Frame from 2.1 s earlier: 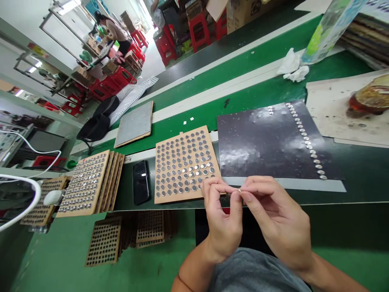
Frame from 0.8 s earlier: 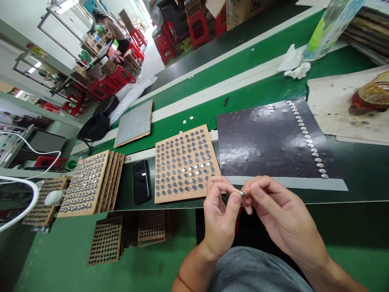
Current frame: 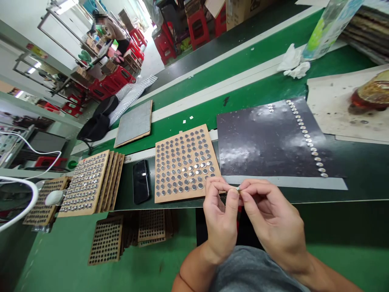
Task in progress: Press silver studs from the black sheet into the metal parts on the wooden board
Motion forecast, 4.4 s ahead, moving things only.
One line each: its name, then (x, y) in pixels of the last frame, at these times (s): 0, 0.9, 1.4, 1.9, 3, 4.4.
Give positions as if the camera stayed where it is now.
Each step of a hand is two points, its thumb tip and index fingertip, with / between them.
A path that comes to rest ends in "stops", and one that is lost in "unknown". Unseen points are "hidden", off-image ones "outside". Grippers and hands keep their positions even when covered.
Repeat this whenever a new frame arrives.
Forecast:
small round metal part: hidden hidden hidden (233, 188) (235, 192) (236, 196)
silver stud: hidden hidden (257, 127) (235, 186) (236, 192) (236, 195)
left hand: (232, 186)/(236, 198) (191, 180)/(193, 184) (205, 177)/(208, 182) (230, 184)/(232, 193) (227, 189)/(233, 199) (227, 190)/(231, 199)
right hand: (242, 191)/(242, 194) (272, 115)/(285, 119) (256, 127)/(261, 130) (241, 189)/(237, 191) (248, 193)/(247, 198) (242, 197)/(242, 205)

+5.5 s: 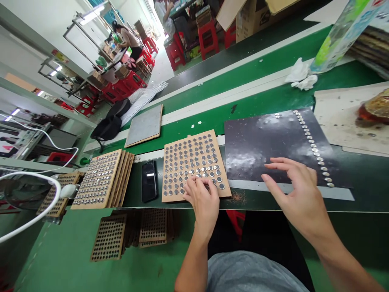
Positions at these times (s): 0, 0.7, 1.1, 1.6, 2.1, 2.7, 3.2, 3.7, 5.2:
small round metal part: hidden hidden hidden (245, 189) (246, 192) (246, 194) (249, 198) (250, 198) (247, 193)
silver stud: hidden (278, 116) (251, 170) (247, 188) (247, 191) (247, 194) (250, 198) (250, 198) (247, 193)
left hand: (208, 181)/(210, 186) (204, 183)/(206, 186) (234, 178)/(237, 183) (242, 184)/(243, 194) (239, 190)/(242, 196) (238, 190)/(242, 199) (240, 194)/(245, 201) (242, 194)/(245, 202) (239, 187)/(242, 200)
right hand: (266, 174)/(266, 168) (274, 113)/(281, 119) (256, 168)/(255, 170) (254, 191)/(251, 193) (252, 194)/(249, 196) (262, 192)/(258, 195) (264, 190)/(260, 195) (251, 193)/(251, 202) (253, 192)/(250, 195)

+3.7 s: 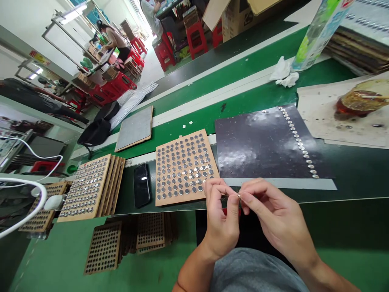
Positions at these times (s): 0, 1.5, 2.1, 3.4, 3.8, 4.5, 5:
silver stud: hidden hidden hidden hidden hidden (254, 124) (239, 190)
left hand: (232, 192)/(235, 199) (229, 186)/(232, 198) (227, 188)/(232, 199) (195, 160)/(198, 165) (189, 162)/(193, 165) (205, 169)/(210, 175) (233, 188)/(233, 196)
right hand: (240, 191)/(241, 200) (242, 189)/(239, 192) (243, 187)/(242, 190) (266, 167)/(263, 164) (275, 126)/(275, 125) (253, 125)/(257, 127) (242, 190)/(241, 193)

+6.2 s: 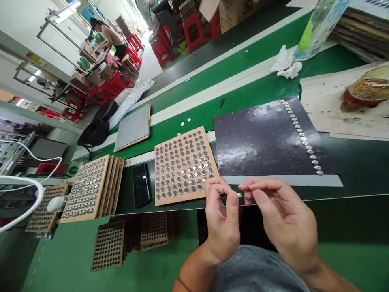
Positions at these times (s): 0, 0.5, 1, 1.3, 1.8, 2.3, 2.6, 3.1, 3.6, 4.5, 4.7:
small round metal part: (238, 195) (241, 196) (234, 190) (234, 190) (235, 187) (223, 181) (232, 185) (230, 185) hidden hidden hidden
silver stud: (239, 195) (241, 196) (234, 190) (234, 189) (235, 186) (224, 181) (232, 185) (230, 184) hidden hidden hidden
silver stud: (320, 172) (320, 172) (320, 172) (320, 172) (320, 172) (320, 172) (320, 172) (320, 172) (320, 172) (320, 173) (279, 189)
left hand: (230, 191)/(236, 199) (233, 190)/(237, 202) (227, 187)/(232, 197) (227, 186)/(232, 197) (228, 183)/(233, 196) (217, 177)/(223, 185) (224, 182)/(231, 193) (222, 182)/(230, 192) (188, 161)/(192, 166) (223, 178)/(224, 183) (247, 185)/(248, 193)
right hand: (254, 189)/(249, 190) (250, 186)/(246, 198) (242, 195)/(241, 196) (240, 193)/(240, 196) (244, 193)/(243, 190) (248, 186)/(243, 182) (239, 186)/(238, 187) (241, 186)/(240, 185) (274, 173)/(271, 164) (323, 170)/(324, 177) (288, 190)/(287, 189)

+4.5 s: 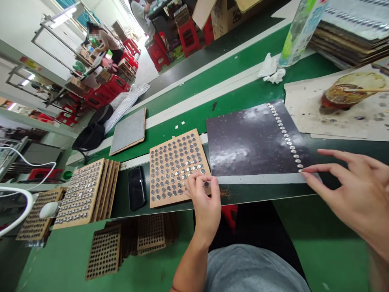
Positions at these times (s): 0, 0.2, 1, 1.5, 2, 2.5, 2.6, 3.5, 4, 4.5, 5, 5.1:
small round metal part: hidden (239, 187) (229, 193) (228, 192) (230, 195) (230, 195) (231, 197) (231, 198) (230, 196) (228, 192) stops
silver stud: (301, 170) (263, 187) (227, 193) (227, 192) (228, 194) (228, 195) (229, 196) (230, 198) (229, 194) (226, 191) stops
left hand: (213, 178)/(215, 183) (233, 183)/(235, 191) (221, 189)/(225, 199) (220, 189)/(225, 198) (221, 193)/(225, 199) (222, 192)/(226, 199) (223, 193)/(227, 200) (223, 196)/(226, 199) (223, 191)/(227, 200) (221, 189)/(224, 198) stops
right hand: (302, 167)/(304, 174) (269, 187)/(268, 186) (231, 197)/(231, 192) (241, 190)/(240, 193) (232, 195)/(233, 199) (244, 193)/(244, 200) (244, 192)/(244, 198) (245, 188)/(243, 190) (238, 191)/(234, 196) (233, 195)/(233, 202) (231, 193)/(231, 200) (231, 193)/(231, 199)

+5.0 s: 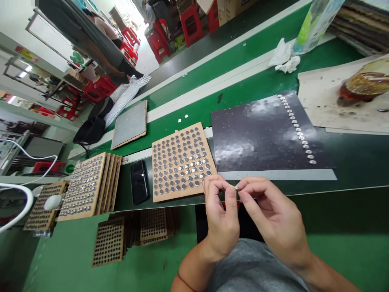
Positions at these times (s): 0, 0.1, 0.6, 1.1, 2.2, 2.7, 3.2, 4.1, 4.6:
small round metal part: (236, 188) (236, 188) (229, 184) hidden hidden hidden hidden hidden hidden
silver stud: (236, 187) (236, 187) (229, 183) hidden hidden hidden hidden hidden hidden
silver stud: (313, 161) (313, 161) (313, 161) (313, 161) (264, 178) (240, 191) (235, 190) (240, 193) (239, 194)
left hand: (229, 184)/(232, 195) (230, 184)/(233, 195) (220, 179)/(226, 189) (173, 163)/(176, 167) (236, 179)/(237, 186) (236, 186)/(236, 195) (230, 185)/(232, 196) (234, 189)/(236, 197) (235, 189)/(236, 197)
right hand: (242, 190)/(242, 197) (241, 190)/(241, 197) (249, 187)/(247, 183) (283, 167)/(288, 159) (272, 175)/(269, 178) (249, 193)/(240, 194) (242, 192)/(241, 195) (257, 188)/(249, 186) (252, 183)/(243, 191)

